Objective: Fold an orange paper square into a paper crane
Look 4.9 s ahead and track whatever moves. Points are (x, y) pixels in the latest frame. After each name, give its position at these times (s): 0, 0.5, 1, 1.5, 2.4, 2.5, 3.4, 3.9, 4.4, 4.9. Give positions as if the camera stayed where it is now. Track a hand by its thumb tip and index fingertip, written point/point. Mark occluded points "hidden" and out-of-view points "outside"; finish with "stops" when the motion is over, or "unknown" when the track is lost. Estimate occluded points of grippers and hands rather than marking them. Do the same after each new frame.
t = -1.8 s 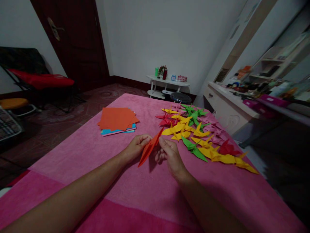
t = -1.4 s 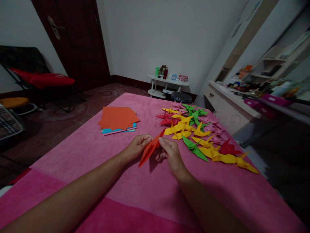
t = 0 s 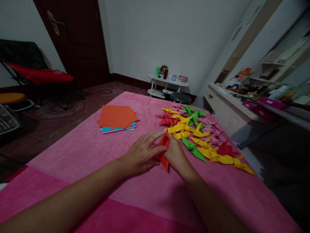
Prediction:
folded orange paper: (165, 150) (159, 149) (160, 152) (160, 145) (155, 139) (155, 139) (154, 137) (154, 144) (155, 146) (155, 140)
left hand: (158, 160)/(167, 150) (154, 150)/(156, 148) (155, 156)/(157, 153) (158, 154)/(160, 152) (158, 150)/(155, 149) (158, 148)/(154, 148) (155, 142)/(154, 138) (154, 158)/(154, 155) (150, 158)/(151, 158) (155, 149)/(154, 143)
right hand: (163, 148)/(161, 140) (163, 147)/(161, 137) (163, 150)/(159, 139) (160, 146)/(157, 144) (158, 147)/(159, 150) (158, 146)/(159, 149) (160, 143)/(160, 142) (157, 157)/(157, 159) (155, 157)/(153, 158) (156, 147)/(159, 151)

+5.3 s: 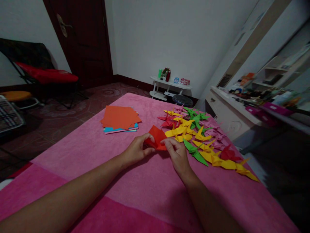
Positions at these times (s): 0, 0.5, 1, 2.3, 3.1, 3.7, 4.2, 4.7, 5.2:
folded orange paper: (157, 138) (158, 139) (158, 141) (163, 140) (162, 141) (161, 145) (160, 149) (156, 175) (154, 137)
left hand: (156, 151)/(154, 145) (157, 147)/(150, 125) (157, 146)/(156, 146) (155, 145)/(151, 138) (156, 144)/(154, 144) (157, 144)/(155, 140) (157, 143)/(152, 154) (159, 165)/(148, 167) (150, 136)/(144, 143)
right hand: (165, 141)/(161, 145) (158, 149)/(164, 134) (160, 146)/(166, 135) (169, 140)/(168, 142) (168, 141)/(168, 144) (167, 143)/(169, 149) (169, 141)/(168, 149) (154, 155)/(158, 163) (159, 144)/(160, 150)

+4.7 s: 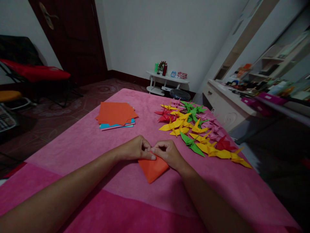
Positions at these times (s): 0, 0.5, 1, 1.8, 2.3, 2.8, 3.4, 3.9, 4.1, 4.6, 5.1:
folded orange paper: (154, 167) (150, 131) (151, 142) (149, 162) (150, 151) (156, 142) (154, 136) (149, 159) (147, 158) (157, 139) (153, 137)
left hand: (155, 158)/(146, 160) (146, 130)/(140, 137) (152, 143)/(151, 141) (155, 150)/(148, 154) (150, 138)/(141, 144) (152, 150)/(156, 140) (151, 135)/(149, 138) (157, 144)/(151, 150) (156, 144)/(143, 149) (143, 126)/(139, 140) (149, 133)/(144, 141)
right hand: (151, 148)/(155, 156) (156, 138)/(157, 143) (159, 139)/(158, 144) (154, 148)/(156, 155) (157, 143)/(159, 147) (163, 138)/(164, 141) (164, 134)/(162, 136) (155, 144)/(157, 151) (155, 146)/(157, 152) (167, 135)/(169, 142) (163, 138)/(164, 145)

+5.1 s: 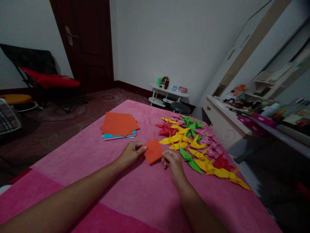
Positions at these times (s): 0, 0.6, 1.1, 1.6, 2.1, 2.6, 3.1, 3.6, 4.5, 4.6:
folded orange paper: (153, 151) (153, 149) (155, 152) (153, 159) (153, 161) (153, 161) (151, 160) (151, 161) (155, 165) (155, 164)
left hand: (150, 147)/(144, 154) (151, 153)/(150, 149) (151, 154)/(147, 156) (146, 156)/(145, 156) (143, 161)/(149, 164) (147, 166)/(149, 163) (146, 170)/(148, 162) (146, 169)/(147, 164) (140, 176)/(147, 174) (140, 175)/(147, 174)
right hand: (163, 153)/(163, 160) (156, 154)/(158, 157) (158, 151)/(156, 151) (157, 158)/(160, 151) (162, 174)/(158, 168) (161, 169)/(159, 166) (159, 170)/(157, 167) (157, 169)/(156, 172) (160, 167)/(161, 170) (160, 166)/(161, 170)

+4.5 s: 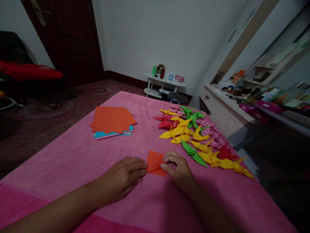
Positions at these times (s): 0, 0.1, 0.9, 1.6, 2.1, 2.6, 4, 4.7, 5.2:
folded orange paper: (156, 163) (157, 163) (157, 163) (156, 163) (156, 163) (156, 163) (157, 163) (159, 154) (161, 149)
left hand: (140, 178)/(149, 174) (140, 178)/(149, 174) (148, 176)/(152, 171) (147, 168)/(147, 173) (146, 168)/(146, 172) (146, 168)/(147, 170) (158, 174)/(148, 156) (155, 159)/(148, 168) (159, 159)/(155, 167)
right hand: (163, 165)/(164, 168) (162, 164)/(164, 168) (163, 163)/(166, 168) (162, 163)/(165, 168) (163, 162)/(165, 167) (163, 162)/(165, 168) (163, 162)/(164, 149) (163, 154)/(168, 152) (158, 154)/(158, 153)

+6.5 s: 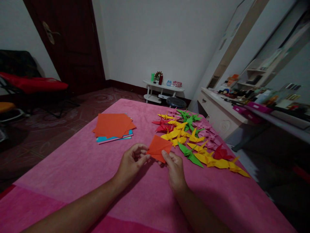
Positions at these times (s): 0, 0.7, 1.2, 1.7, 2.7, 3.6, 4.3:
folded orange paper: (159, 149) (158, 151) (152, 150) (148, 178) (148, 173) (154, 172) (154, 171)
left hand: (151, 156)/(147, 151) (146, 152)/(147, 150) (147, 149)/(148, 155) (151, 166)/(151, 154) (148, 165)/(147, 167) (155, 192)/(157, 170) (155, 182)/(153, 174)
right hand: (163, 151)/(160, 160) (160, 154)/(159, 165) (161, 155)/(153, 166) (149, 165)/(149, 157) (159, 164)/(160, 167) (166, 168)/(169, 173) (168, 170)/(167, 167)

